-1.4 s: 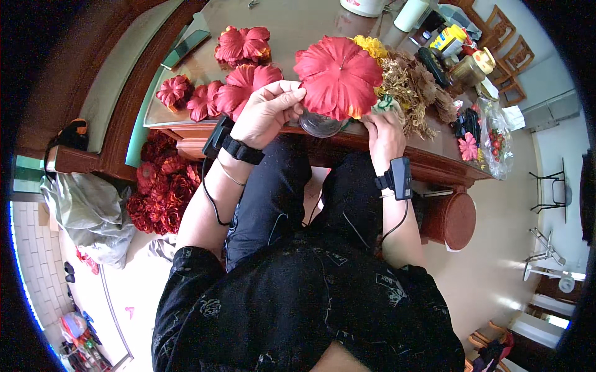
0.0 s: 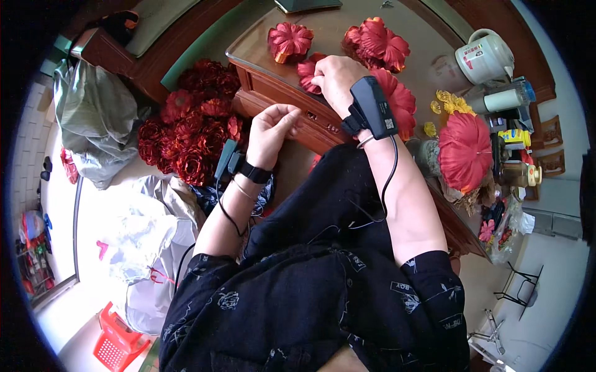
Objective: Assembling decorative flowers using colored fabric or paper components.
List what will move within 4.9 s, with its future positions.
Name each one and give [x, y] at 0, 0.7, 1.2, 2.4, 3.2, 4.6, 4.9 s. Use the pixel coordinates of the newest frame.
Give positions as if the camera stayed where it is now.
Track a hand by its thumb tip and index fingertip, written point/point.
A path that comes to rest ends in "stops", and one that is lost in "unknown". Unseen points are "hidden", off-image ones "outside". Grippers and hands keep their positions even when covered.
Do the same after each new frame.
red fabric petal layer: [312, 73] [312, 74] [312, 73] [363, 93] [485, 164] [483, 148] [484, 149]
left hand: [295, 112]/[299, 111] [306, 95]/[303, 93] [311, 88]/[303, 80] [349, 99]/[353, 93] [471, 155]/[474, 154] [472, 133]/[468, 137] [476, 133]/[467, 140]
right hand: [316, 78]/[325, 77] [313, 80]/[320, 77] [316, 73]/[321, 72] [377, 109]/[384, 96] [493, 177]/[488, 167] [494, 155]/[487, 150] [490, 154]/[484, 149]

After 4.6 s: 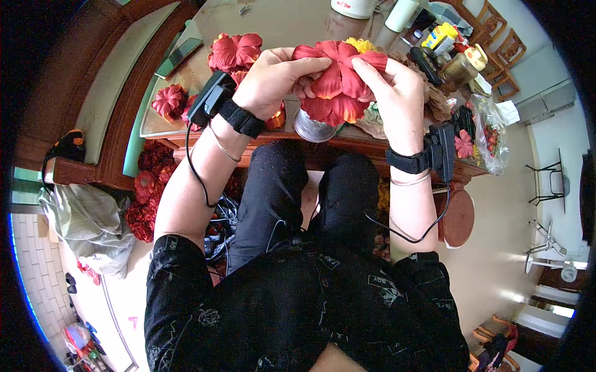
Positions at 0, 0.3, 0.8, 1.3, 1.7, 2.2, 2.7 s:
red fabric petal layer: [339, 64] [339, 65] [336, 70] [334, 77] stops
left hand: [322, 61]/[325, 68] [322, 59]/[321, 71] [320, 70]/[320, 77] [323, 73]/[322, 80] [313, 75]/[310, 82] [277, 99]/[279, 116] [288, 136]/[287, 149]
right hand: [357, 61]/[355, 63] [355, 63]/[353, 64] [351, 71]/[350, 71] [346, 77]/[345, 77] [342, 78]/[346, 77] [432, 129]/[436, 130] [439, 122]/[440, 117]

